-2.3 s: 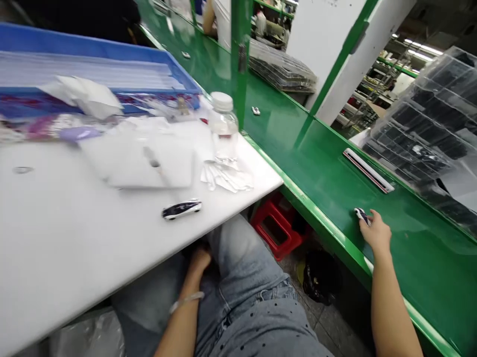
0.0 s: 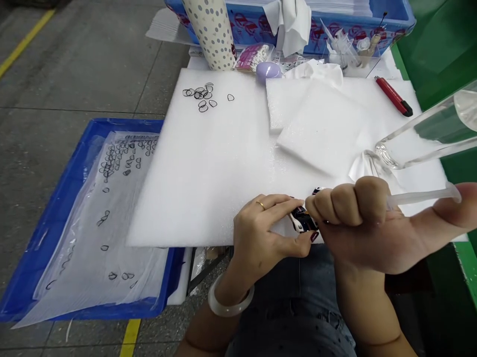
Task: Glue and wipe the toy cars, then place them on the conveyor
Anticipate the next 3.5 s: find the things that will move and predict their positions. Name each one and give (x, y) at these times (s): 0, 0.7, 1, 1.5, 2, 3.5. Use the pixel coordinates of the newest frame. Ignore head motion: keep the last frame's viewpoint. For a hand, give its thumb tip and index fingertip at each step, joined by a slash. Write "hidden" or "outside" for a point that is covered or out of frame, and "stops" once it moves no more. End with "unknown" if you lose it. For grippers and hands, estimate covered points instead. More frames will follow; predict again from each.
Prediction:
black and white toy car: (303, 220) (303, 221) (302, 221) (300, 229) (299, 202) (299, 202)
clear glue syringe: (391, 200) (392, 210) (388, 213) (335, 129) stops
white wiping tissue: (369, 167) (369, 167) (369, 167) (369, 167) (378, 185) outside
left hand: (313, 225)/(303, 207) (311, 226)/(302, 207) (309, 226)/(302, 206) (289, 233)/(302, 212) (319, 228)/(343, 211) (327, 256)/(313, 247)
right hand: outside/(381, 224) (404, 180)/(377, 238) (364, 200)/(377, 250) (427, 139)/(391, 136) (417, 182)/(399, 195) unknown

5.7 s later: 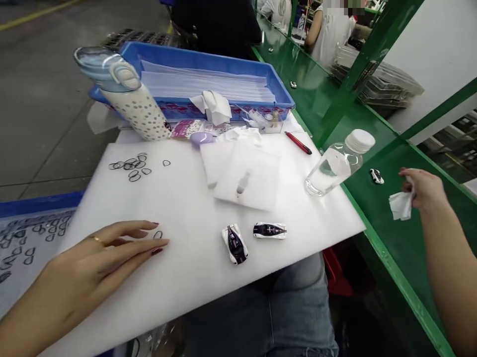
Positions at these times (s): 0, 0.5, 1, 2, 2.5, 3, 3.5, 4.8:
black and white toy car: (234, 244) (234, 244) (234, 244) (234, 244) (234, 244) (228, 244) (225, 244) (220, 246)
white wiping tissue: hidden hidden (294, 268) (207, 277) (250, 245) (238, 240) (234, 239) (310, 210)
small black-rimmed oval piece: (158, 236) (180, 269) hidden hidden (211, 259) hidden hidden hidden
left hand: (141, 257)/(158, 243) (179, 270)/(189, 257) (213, 284)/(237, 274) (216, 285)/(218, 276) (213, 265)/(213, 254) (226, 254)/(224, 236) (223, 254)/(224, 237) (218, 254)/(226, 227)

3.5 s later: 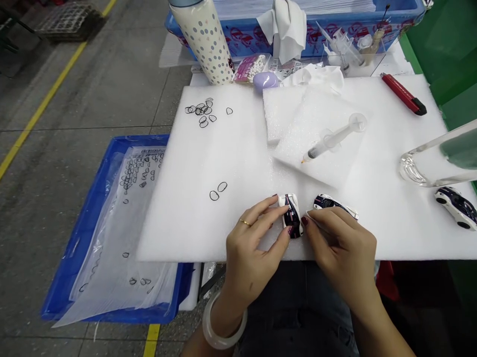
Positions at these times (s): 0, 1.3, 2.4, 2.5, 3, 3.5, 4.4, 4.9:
black and white toy car: (335, 206) (335, 206) (311, 228) (316, 230) (325, 224) (326, 225) (320, 236) (318, 217)
clear glue syringe: (333, 139) (333, 139) (336, 124) (373, 138) (448, 224) (446, 235) (352, 148) (354, 141)
white wiping tissue: (309, 218) (458, 217) (458, 217) (458, 217) (458, 217) (458, 217) (458, 217) hidden
left hand: (284, 223)/(287, 206) (280, 222)/(292, 197) (309, 244)/(328, 215) (314, 242)/(327, 214) (330, 231)/(327, 209) (329, 230)/(327, 213) (318, 237)/(324, 214) (219, 193)/(218, 181)
right hand: (309, 220)/(303, 222) (366, 221)/(372, 206) (315, 140)/(315, 156) (350, 155)/(338, 163) unknown

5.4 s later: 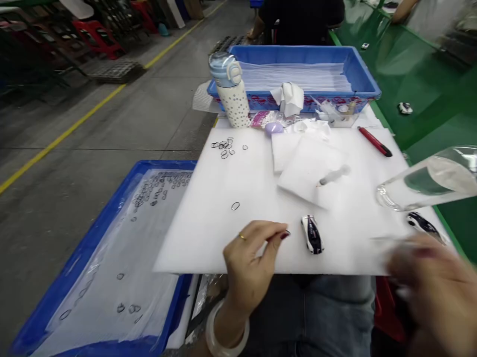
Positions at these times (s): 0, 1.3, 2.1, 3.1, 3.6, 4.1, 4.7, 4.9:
black and white toy car: (312, 234) (312, 234) (312, 234) (315, 234) (315, 234) (315, 235) (342, 237) outside
white wiping tissue: hidden (342, 255) (331, 256) (327, 235) (325, 234) (327, 247) (379, 232) (379, 232)
left hand: (276, 231)/(283, 229) (319, 260)/(315, 251) (313, 253)/(314, 248) (310, 242)/(312, 230) (308, 240)/(311, 226) (307, 247)/(320, 223) (299, 237)/(297, 216) (302, 239)/(302, 225)

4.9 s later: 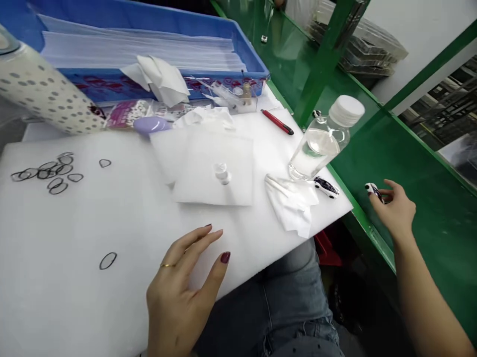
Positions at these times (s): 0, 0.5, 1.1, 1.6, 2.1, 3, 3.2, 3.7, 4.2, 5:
black and white toy car: (375, 193) (392, 206) stops
black and white toy car: (326, 186) (317, 196) (239, 259) (243, 244) (243, 243) (242, 254) (240, 244) (232, 241) stops
clear glue syringe: (222, 174) (222, 174) (256, 182) (277, 220) (279, 219) (200, 173) (216, 187) stops
white wiping tissue: (292, 202) (292, 202) (292, 202) (292, 202) (292, 202) (292, 202) (276, 199) (291, 203) (336, 211) (250, 264)
small black-rimmed oval piece: (108, 261) (108, 261) (108, 261) (108, 261) (108, 261) (108, 261) (108, 261) (102, 260) (134, 262) (204, 267)
left hand: (220, 252)/(218, 235) (227, 256)/(221, 231) (248, 268)/(245, 238) (259, 252)/(239, 230) (260, 253)/(238, 229) (255, 260)/(240, 236) (250, 251)/(241, 229) (99, 259)/(102, 248) (115, 260)/(122, 251) (198, 274)/(207, 261)
right hand: (370, 193)/(381, 180) (315, 209)/(320, 186) (230, 196)/(225, 194) (301, 194)/(273, 236) (302, 197)/(279, 238) (187, 189)/(202, 216) (270, 174)/(264, 178) (289, 183)/(292, 193) (307, 208)/(304, 206) (205, 282)/(233, 277)

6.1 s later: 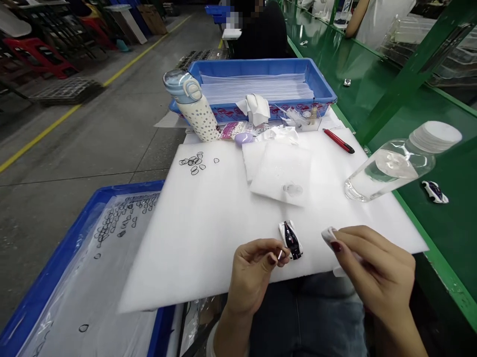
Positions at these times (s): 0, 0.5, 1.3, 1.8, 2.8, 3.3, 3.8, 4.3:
black and white toy car: (291, 239) (290, 236) (292, 241) (290, 244) (447, 237) outside stops
black and white toy car: (434, 191) (434, 191) (434, 191) (434, 191) (434, 191) (363, 243) (286, 259) (288, 249)
clear glue syringe: (292, 189) (292, 189) (292, 189) (292, 189) (292, 189) (292, 189) (306, 173) (351, 231)
white wiping tissue: (330, 238) (312, 240) (312, 240) (304, 246) (342, 194) stops
left hand: (281, 253)/(281, 246) (293, 247)/(295, 240) (288, 247)/(294, 221) (284, 244)/(292, 231) (283, 245)/(283, 231) (289, 253)/(291, 225) (285, 272)/(295, 243) (289, 254)/(293, 232)
right hand: (335, 245)/(327, 241) (302, 239)/(298, 240) (303, 239)/(300, 241) (305, 251)/(297, 245) (457, 239)/(465, 229) (357, 249)/(352, 228) (291, 179)/(288, 186) (402, 218)/(339, 251)

